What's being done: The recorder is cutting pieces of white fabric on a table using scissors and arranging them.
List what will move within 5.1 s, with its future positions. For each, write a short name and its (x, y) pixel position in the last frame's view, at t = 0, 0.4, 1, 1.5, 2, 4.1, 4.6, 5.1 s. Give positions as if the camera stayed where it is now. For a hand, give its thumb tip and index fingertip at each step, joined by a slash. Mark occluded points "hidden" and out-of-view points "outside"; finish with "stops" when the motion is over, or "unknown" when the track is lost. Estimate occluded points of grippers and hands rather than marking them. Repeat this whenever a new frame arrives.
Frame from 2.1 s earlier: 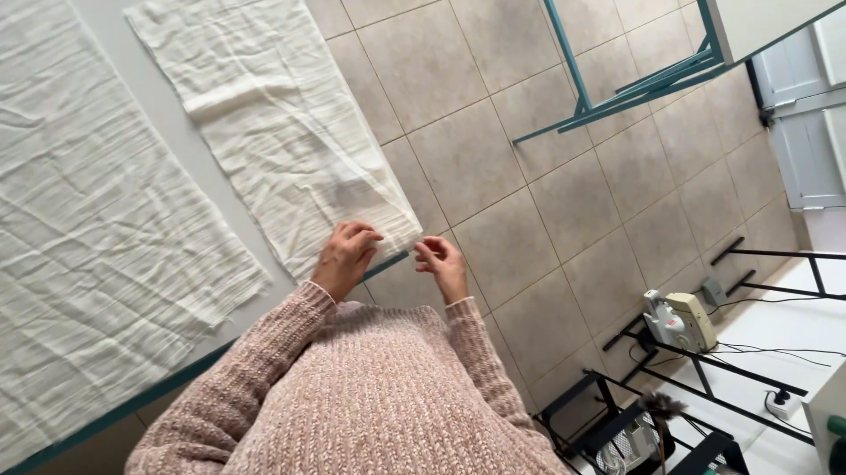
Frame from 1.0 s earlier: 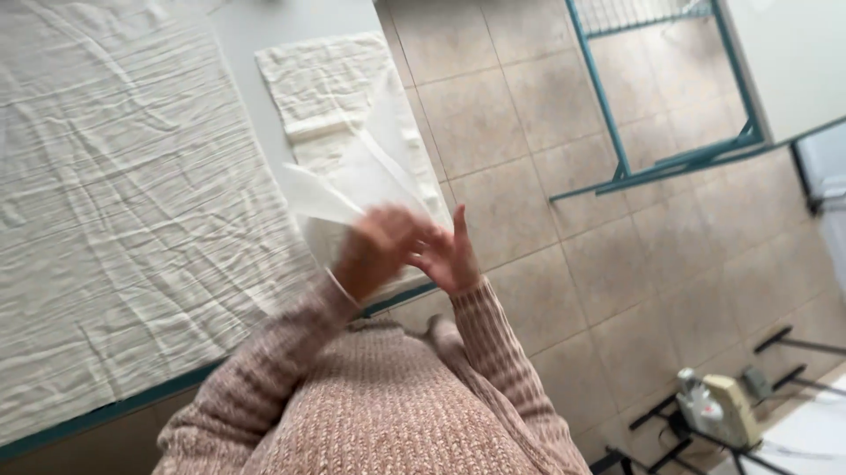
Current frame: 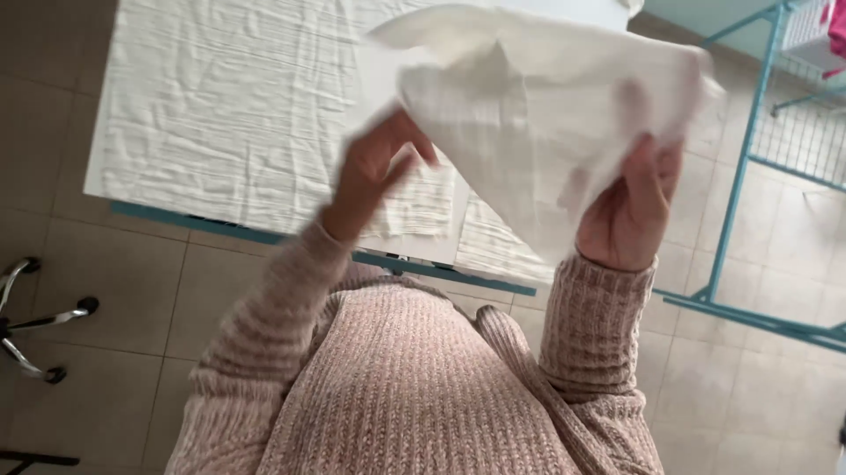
rectangular white fabric piece: (542, 119) (727, 212) (717, 193) (737, 208) (651, 176) outside (485, 91) (451, 139)
left hand: (425, 157)/(431, 158) (457, 245)/(461, 202) (447, 246)/(460, 207) (450, 243)/(469, 212) (456, 202)/(526, 211) outside (413, 150)/(410, 126) (398, 231)/(401, 211)
right hand: (635, 149)/(649, 99) (828, 201)/(807, 150) (829, 240)/(845, 191) outside (752, 194)/(773, 147) outside (556, 141)/(561, 117) (475, 237)/(487, 227)

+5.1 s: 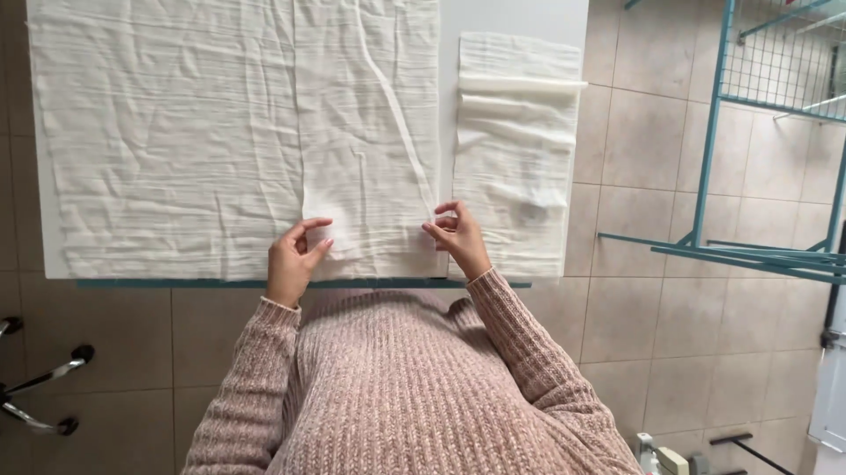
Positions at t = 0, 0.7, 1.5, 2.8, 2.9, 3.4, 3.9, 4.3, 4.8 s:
rectangular white fabric piece: (368, 125) (355, 148) (361, 165) (357, 160) (364, 158) (448, 186) (463, 209) stops
left hand: (336, 241)/(332, 219) (317, 251)/(307, 229) (312, 269)/(306, 250) (308, 261)/(299, 245) (314, 259)/(307, 241) (454, 160)/(456, 132) (492, 82)/(476, 72) (471, 71)/(500, 55) (466, 112)/(458, 93)
right hand: (425, 225)/(438, 209) (427, 236)/(447, 224) (427, 252)/(439, 243) (419, 260)/(418, 251) (420, 259)/(416, 256) (433, 259)/(432, 227) (456, 296)/(453, 258) (452, 303)/(448, 264) (454, 306)/(450, 268)

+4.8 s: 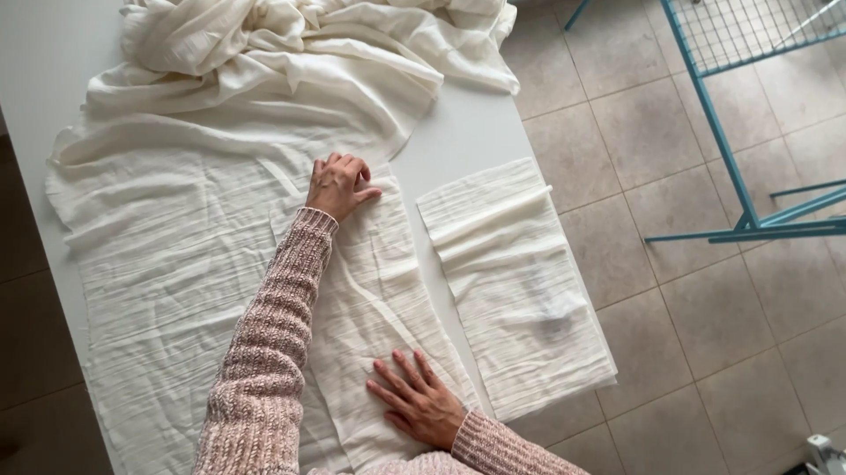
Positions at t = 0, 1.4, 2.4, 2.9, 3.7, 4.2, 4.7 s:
rectangular white fabric piece: (377, 306) (378, 308) (397, 291) (276, 325) stops
left hand: (378, 194)/(365, 179) (355, 165)/(364, 152) (325, 162)/(316, 159) (369, 183)/(372, 165) (306, 173)/(315, 129) (268, 222)/(272, 210) (278, 250)/(277, 224)
right hand: (383, 415)/(368, 379) (388, 419)/(371, 384) (398, 397)/(389, 361) (393, 393)/(382, 359) (302, 399)/(287, 353) (360, 260)/(369, 221) (357, 241)/(368, 200)

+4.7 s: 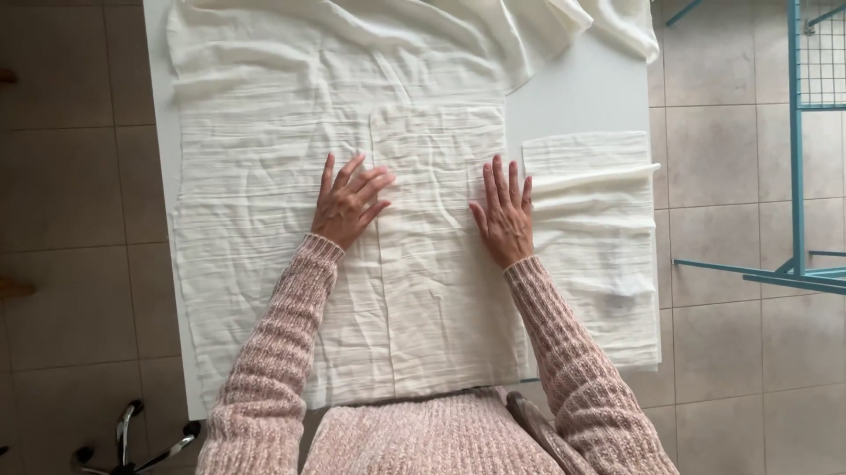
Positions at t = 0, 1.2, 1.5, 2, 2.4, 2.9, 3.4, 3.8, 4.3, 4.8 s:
rectangular white fabric piece: (591, 253) (562, 224) (568, 244) (529, 292) (504, 365) (373, 271) (299, 152) (292, 155) (360, 273) (370, 244)
left hand: (392, 200)/(394, 175) (405, 348)/(402, 328) (443, 351)/(439, 328) (428, 372)/(492, 302) (392, 375)/(391, 345) (263, 272)/(268, 223) (161, 123)/(161, 80) (156, 179)/(192, 147) (308, 325)/(317, 310) (340, 336)/(327, 321)
right hand: (469, 202)/(486, 164) (610, 308)/(623, 303) (637, 315)/(649, 308) (596, 348)/(590, 335) (584, 394)/(575, 363) (463, 264)/(451, 174) (387, 125)/(365, 69) (385, 173)/(366, 104) (438, 344)/(433, 307) (422, 334)/(438, 304)

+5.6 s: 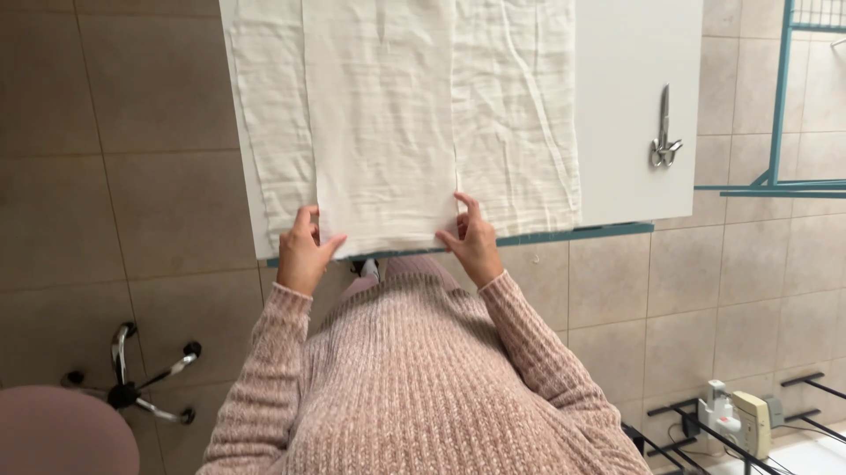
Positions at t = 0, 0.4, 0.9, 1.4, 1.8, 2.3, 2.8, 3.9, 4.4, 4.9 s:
rectangular white fabric piece: (383, 119) (420, 68) (462, 63) outside outside outside outside stops
metal scissors: (664, 132) (664, 132) (664, 132) (664, 132) (664, 132) (664, 132) (664, 132) (664, 132) (664, 132) (827, 46)
left hand: (341, 234)/(320, 212) (331, 137)/(324, 123) outside outside outside outside outside (484, 200)/(490, 186) unknown
right hand: (436, 233)/(454, 194) (538, 85)/(543, 57) outside outside outside outside outside (513, 211)/(503, 199) (699, 182)/(693, 182) (772, 58)/(804, 48)

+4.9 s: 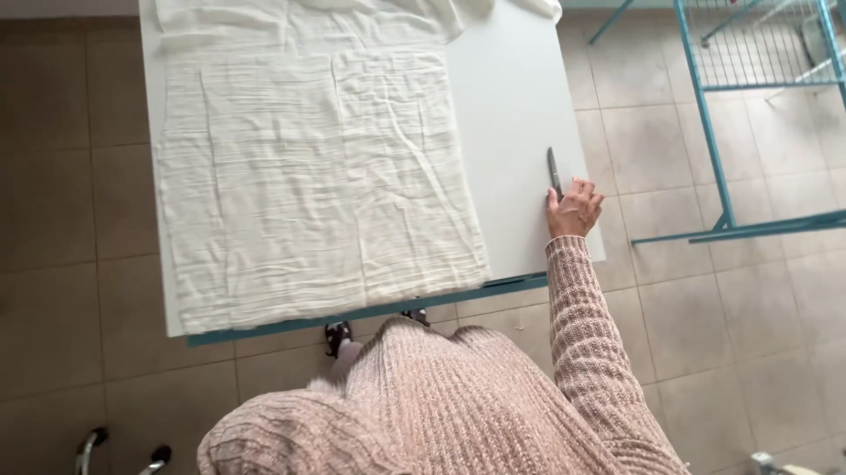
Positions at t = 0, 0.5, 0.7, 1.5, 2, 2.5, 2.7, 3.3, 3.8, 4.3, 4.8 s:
metal scissors: (558, 187) (538, 203) (539, 207) (322, 347) (285, 342) (278, 335) (274, 335) (269, 335) (264, 332) (250, 328) (252, 322)
left hand: outside (448, 292)/(444, 255) (423, 323)/(429, 299) (240, 313)/(255, 322) (259, 300)/(261, 312) (265, 299)/(265, 309) (263, 301)/(263, 310) (263, 307)/(264, 316) (259, 316)/(259, 321) (247, 329)/(245, 334) (244, 351)/(243, 353)
right hand: (551, 187)/(573, 177) (532, 213)/(546, 212) (530, 218)/(544, 217) (311, 377)/(313, 344) (265, 360)/(274, 361) (252, 348)/(267, 352) (246, 348)/(264, 354) (234, 344)/(253, 360) (234, 344)/(253, 365) (224, 342)/(246, 362) (229, 334)/(251, 354)

